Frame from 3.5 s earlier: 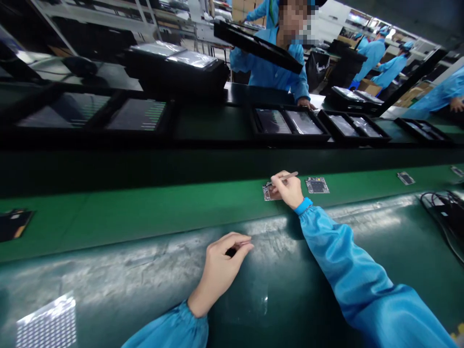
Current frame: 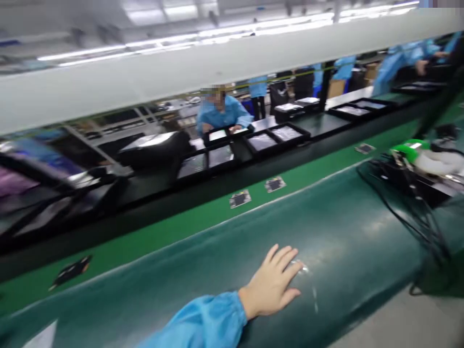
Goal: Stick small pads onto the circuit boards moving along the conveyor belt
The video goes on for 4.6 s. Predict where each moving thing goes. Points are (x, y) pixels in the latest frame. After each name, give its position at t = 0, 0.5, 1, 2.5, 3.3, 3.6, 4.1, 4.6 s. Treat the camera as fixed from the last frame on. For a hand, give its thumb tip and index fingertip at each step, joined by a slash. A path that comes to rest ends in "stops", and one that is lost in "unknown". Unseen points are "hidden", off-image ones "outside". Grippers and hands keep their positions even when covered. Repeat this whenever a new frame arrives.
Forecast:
metal tweezers: hidden hidden (189, 275) (183, 263) (182, 254) stops
small sheet of white dot pads: (36, 338) (36, 338) outside (163, 276) (159, 263) (159, 263) (157, 271) (161, 270)
left hand: (298, 293)/(302, 264) (124, 306)/(123, 288) outside/(50, 347) (168, 283)/(167, 259) (162, 271)/(160, 255) (154, 266)/(154, 251) (164, 272)/(164, 256) (167, 272)/(166, 258)

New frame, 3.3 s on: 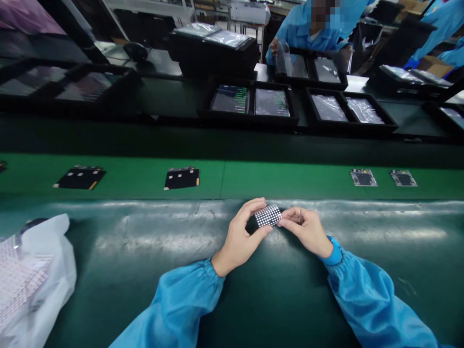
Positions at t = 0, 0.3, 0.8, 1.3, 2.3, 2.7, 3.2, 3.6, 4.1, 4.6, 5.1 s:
metal tweezers: (291, 217) (292, 217) (293, 218) (294, 218) (286, 224) (286, 224) (287, 224) (286, 224) (285, 224) (307, 211) (288, 192)
small sheet of white dot pads: (268, 217) (266, 216) (272, 226) (272, 226) (267, 229) (267, 230) (268, 231) (267, 230) (267, 231) (266, 230) (245, 224)
left hand: (267, 225)/(264, 205) (260, 216)/(254, 197) (268, 226)/(266, 208) (269, 227)/(270, 212) (271, 227)/(272, 220) (271, 225)/(273, 223) (272, 226)/(274, 222) (270, 224)/(273, 224) (269, 224)/(272, 225) (267, 223)/(269, 225) (247, 216)/(249, 217)
right hand: (279, 223)/(280, 221) (278, 224)/(279, 225) (284, 222)/(280, 209) (283, 222)/(279, 210) (275, 225)/(272, 220) (275, 225)/(271, 220) (275, 225)/(272, 223) (275, 225)/(271, 222) (274, 226)/(270, 222) (307, 197)/(290, 209) (275, 197)/(277, 196)

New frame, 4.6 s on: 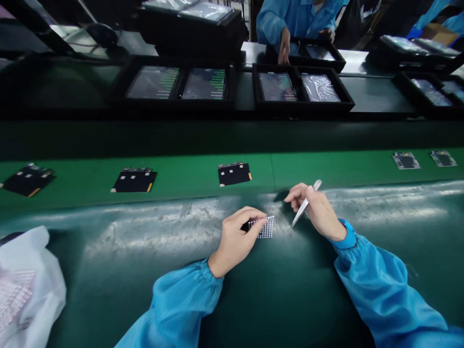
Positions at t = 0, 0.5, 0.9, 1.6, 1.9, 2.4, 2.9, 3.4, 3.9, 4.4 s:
metal tweezers: (306, 203) (285, 185) (265, 170) (268, 167) (275, 192) (271, 196) (269, 197) (284, 169) (285, 152) (290, 153)
small sheet of white dot pads: (262, 227) (241, 222) (241, 225) (238, 227) (237, 225) (238, 226) (237, 227) (237, 225) stops
left hand: (264, 219)/(266, 221) (242, 212)/(244, 214) (244, 215)/(246, 218) (239, 217)/(241, 219) (239, 216)/(241, 218) (239, 217)/(242, 219) (240, 217)/(242, 219) (238, 216)/(241, 218) stops
right hand: (304, 189)/(287, 202) (270, 191)/(273, 189) (263, 180)/(261, 168) (253, 164)/(248, 178) (263, 200)/(261, 198) (255, 209)/(258, 205) (253, 208)/(256, 206) (268, 176)/(273, 176) (270, 158)/(279, 155) (275, 158)/(283, 156)

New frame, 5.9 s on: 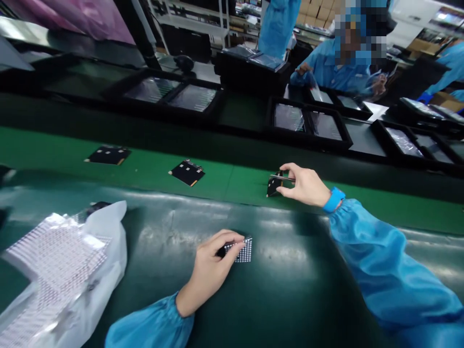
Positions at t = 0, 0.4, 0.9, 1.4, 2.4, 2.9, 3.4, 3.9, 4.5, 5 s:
metal tweezers: (286, 179) (203, 180) (224, 160) (288, 196) (307, 215) (307, 215) (307, 213) (311, 174) (314, 175) (321, 179)
small sheet of white dot pads: (240, 250) (224, 257) (222, 255) (247, 241) (274, 236) stops
black circuit board: (187, 172) (190, 175) (228, 177) (233, 180) stops
left hand: (241, 241)/(244, 244) (226, 247)/(229, 250) (223, 245)/(225, 248) (249, 232)/(252, 234) (275, 227)/(277, 229) stops
right hand: (277, 189)/(279, 169) (196, 189)/(213, 177) (215, 174)/(226, 159) (279, 194)/(271, 205) (293, 219)/(293, 224) (293, 220)/(293, 224) (295, 217)/(295, 218) (296, 176)/(303, 175) (299, 178)/(305, 178) (305, 180)/(311, 181)

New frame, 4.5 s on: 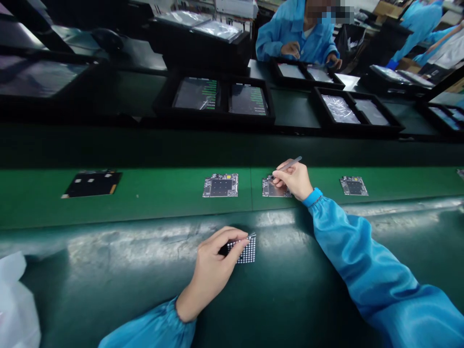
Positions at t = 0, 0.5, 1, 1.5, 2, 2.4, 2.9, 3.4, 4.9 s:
metal tweezers: (287, 166) (294, 170) (272, 215) (273, 217) (274, 218) (273, 219) (273, 221) (272, 222) (288, 196)
right hand: (271, 172)/(279, 170) (277, 174)/(285, 174) (256, 229)/(263, 225) (256, 231)/(262, 228) (258, 232)/(263, 227) (257, 233)/(262, 228) (256, 235)/(261, 231) (255, 236)/(260, 232) (274, 203)/(280, 201)

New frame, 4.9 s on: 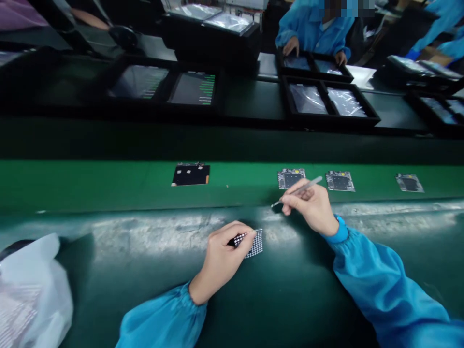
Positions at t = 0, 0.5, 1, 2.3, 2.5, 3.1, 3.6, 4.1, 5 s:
metal tweezers: (298, 190) (308, 157) (310, 157) (327, 167) (276, 174) (269, 170) (266, 241) (270, 232) (271, 236)
black circuit board: (191, 175) (191, 175) (191, 175) (191, 175) (191, 175) (257, 172) (244, 181) stops
left hand: (252, 232)/(255, 240) (251, 231)/(253, 238) (251, 231)/(253, 238) (252, 230)/(253, 236) (252, 232)/(255, 235) (247, 235)/(247, 225) (247, 237)/(243, 228) (251, 240)/(250, 229) (250, 237)/(254, 237)
right hand: (283, 197)/(289, 196) (292, 162)/(299, 162) (297, 162)/(303, 163) (313, 170)/(309, 164) (269, 178)/(267, 163) (258, 175)/(250, 150) (252, 245)/(245, 232) (257, 237)/(253, 233) (259, 235)/(256, 238)

